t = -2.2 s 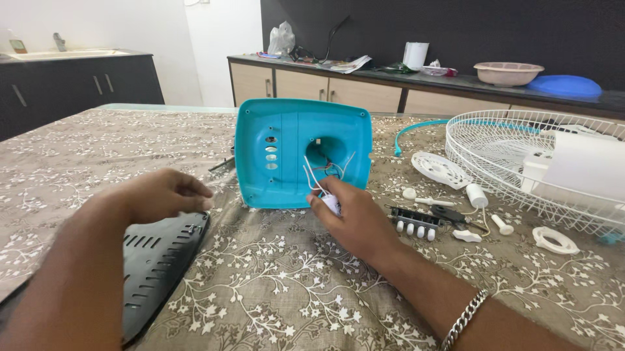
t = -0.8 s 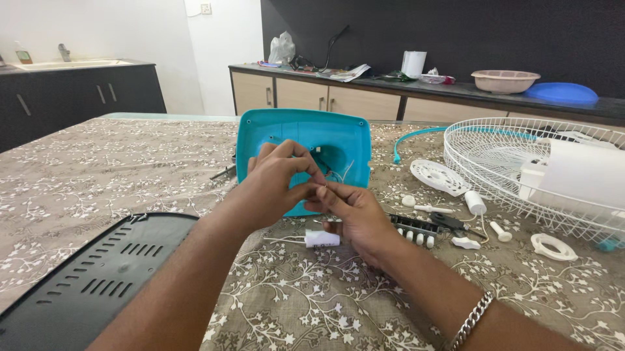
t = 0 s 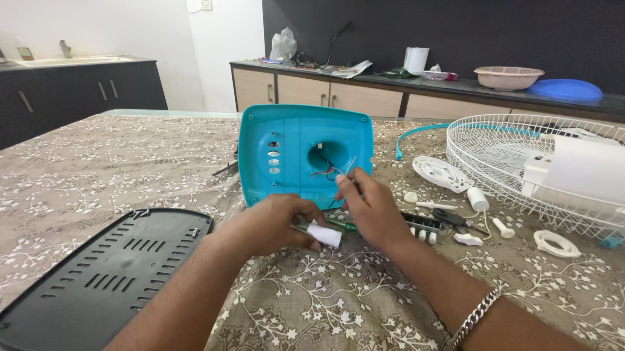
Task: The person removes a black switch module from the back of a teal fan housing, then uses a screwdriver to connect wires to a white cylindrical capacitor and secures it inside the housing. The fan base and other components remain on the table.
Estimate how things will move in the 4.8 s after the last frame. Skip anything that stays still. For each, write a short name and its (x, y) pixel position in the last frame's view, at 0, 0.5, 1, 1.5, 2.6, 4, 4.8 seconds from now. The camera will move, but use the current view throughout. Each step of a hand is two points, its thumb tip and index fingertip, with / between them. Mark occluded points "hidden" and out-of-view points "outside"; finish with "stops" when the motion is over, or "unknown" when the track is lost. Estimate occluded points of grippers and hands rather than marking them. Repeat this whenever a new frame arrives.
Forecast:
white cylindrical capacitor with wires: (324, 235) (324, 200) (310, 225) (323, 171) (311, 164) stops
left hand: (316, 248)/(319, 222) (275, 165)/(247, 127) (248, 171)/(237, 160) (289, 157)/(272, 125) (320, 160)/(307, 150) (311, 161)/(306, 154) (312, 161)/(306, 152)
right hand: (341, 183)/(345, 197) (318, 201)/(334, 192) (306, 238)/(329, 227) (325, 168)/(335, 159) (341, 164)/(333, 156) (334, 170)/(329, 163) (320, 154)/(317, 154)

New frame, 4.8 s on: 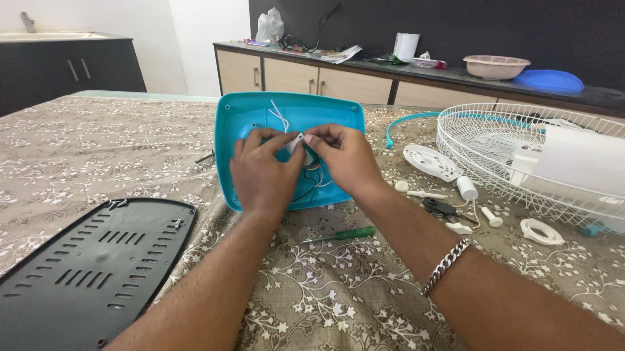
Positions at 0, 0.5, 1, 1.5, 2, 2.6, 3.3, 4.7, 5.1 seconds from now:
white cylindrical capacitor with wires: (298, 147) (299, 148) (296, 146) (301, 152) (304, 151) (304, 148) (308, 154) stops
green-handled screwdriver: (345, 235) (345, 235) (345, 235) (345, 235) (345, 235) (345, 235) (345, 235) (340, 115) (326, 137)
left hand: (300, 145)/(294, 135) (300, 145)/(294, 135) (298, 150)/(288, 132) (280, 148)/(250, 118) (283, 145)/(262, 124) (308, 151)/(301, 133) (308, 142)/(303, 135) stops
right hand: (308, 138)/(305, 138) (303, 136)/(310, 133) (303, 136)/(301, 130) (304, 136)/(303, 130) (309, 138)/(308, 131) (311, 137)/(312, 133) (319, 218)/(325, 194) (333, 121)/(335, 108) (320, 144)/(321, 128)

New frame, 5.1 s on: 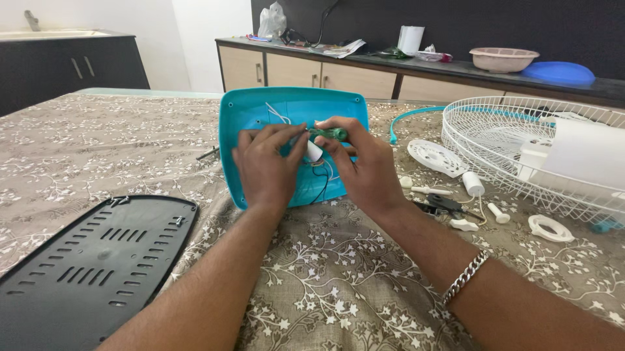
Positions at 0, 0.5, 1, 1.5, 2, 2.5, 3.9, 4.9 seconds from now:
green-handled screwdriver: (329, 134) (330, 133) (329, 133) (326, 132) (313, 136) hidden (331, 114) (323, 136)
left hand: (307, 139)/(303, 129) (309, 139)/(301, 128) (307, 139)/(301, 131) (307, 140)/(301, 132) (305, 142)/(299, 131) (271, 133)/(253, 112) (308, 145)/(298, 129) (302, 139)/(299, 131)
right hand: (323, 141)/(324, 125) (326, 140)/(329, 123) (324, 140)/(326, 125) (316, 139)/(320, 111) (316, 141)/(303, 119) (317, 144)/(309, 133) (331, 123)/(341, 89) (321, 140)/(320, 124)

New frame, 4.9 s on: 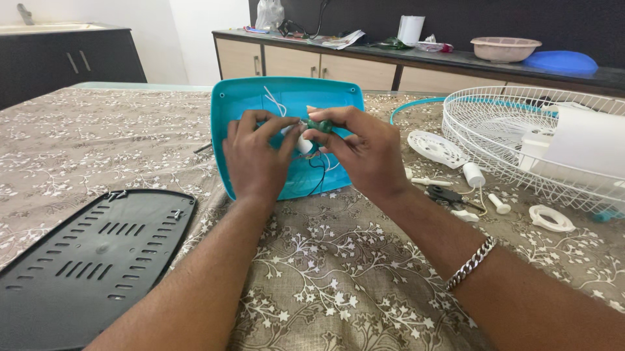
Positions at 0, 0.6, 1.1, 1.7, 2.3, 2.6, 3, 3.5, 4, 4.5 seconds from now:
green-handled screwdriver: (318, 126) (319, 130) (317, 129) (309, 133) hidden hidden hidden (305, 133) hidden hidden
right hand: (318, 131)/(316, 114) (320, 140)/(318, 123) (322, 138)/(318, 123) (315, 147)/(305, 117) (308, 151)/(294, 130) (303, 153)/(296, 123) (310, 147)/(296, 118) (310, 147)/(299, 114) (306, 143)/(295, 116) (306, 141)/(290, 110)

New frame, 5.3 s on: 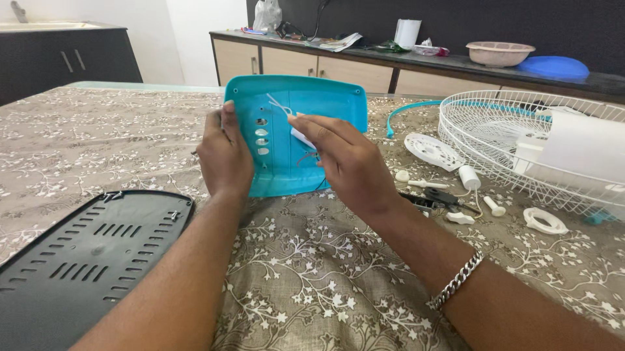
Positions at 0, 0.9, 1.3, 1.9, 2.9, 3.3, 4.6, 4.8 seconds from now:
teal fan housing: (295, 136) (307, 142) (318, 143) (295, 140) stops
green-handled screwdriver: hidden (351, 137) (331, 123) (361, 117) (332, 139) (330, 134) hidden hidden
left hand: (230, 104)/(233, 118) (244, 114)/(245, 122) (251, 114)/(252, 125) (247, 114)/(223, 104) (308, 136)/(301, 126) (307, 136)/(300, 126) stops
right hand: (319, 144)/(295, 118) (346, 144)/(351, 128) (337, 127)/(344, 138) (345, 125)/(347, 115) (323, 147)/(325, 127) (318, 137)/(323, 120) (309, 152)/(295, 119) (315, 145)/(301, 116)

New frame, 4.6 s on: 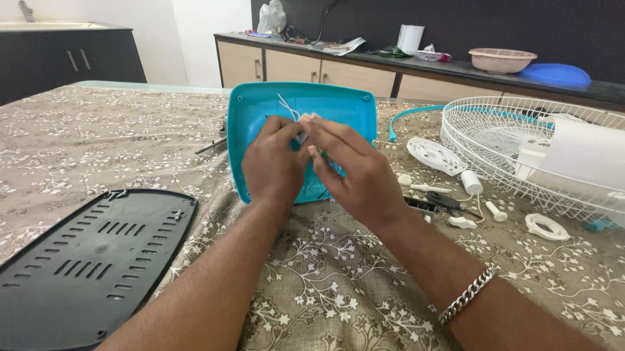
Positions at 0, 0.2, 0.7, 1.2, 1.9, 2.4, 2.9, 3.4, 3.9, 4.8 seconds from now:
white cylindrical capacitor with wires: (306, 141) (309, 148) (312, 149) (309, 146) (306, 142) (323, 144) stops
teal fan housing: (301, 142) (301, 142) (301, 142) (301, 142) (301, 142) (301, 142) (312, 147) stops
green-handled screwdriver: hidden hidden hidden hidden hidden (333, 137) (338, 136) (338, 133) (351, 139) (340, 135)
left hand: (312, 146)/(303, 130) (312, 143)/(302, 131) (311, 137)/(304, 132) (312, 145)/(304, 129) (313, 143)/(305, 129) (291, 123)/(274, 110) (252, 105)/(251, 113) (257, 105)/(254, 114) stops
right hand: (316, 156)/(304, 124) (322, 150)/(309, 121) (326, 153)/(306, 122) (310, 157)/(301, 127) (321, 154)/(313, 135) (320, 143)/(329, 126) (342, 145)/(350, 152) (346, 133)/(343, 144) (351, 136)/(341, 152) (341, 132)/(341, 151)

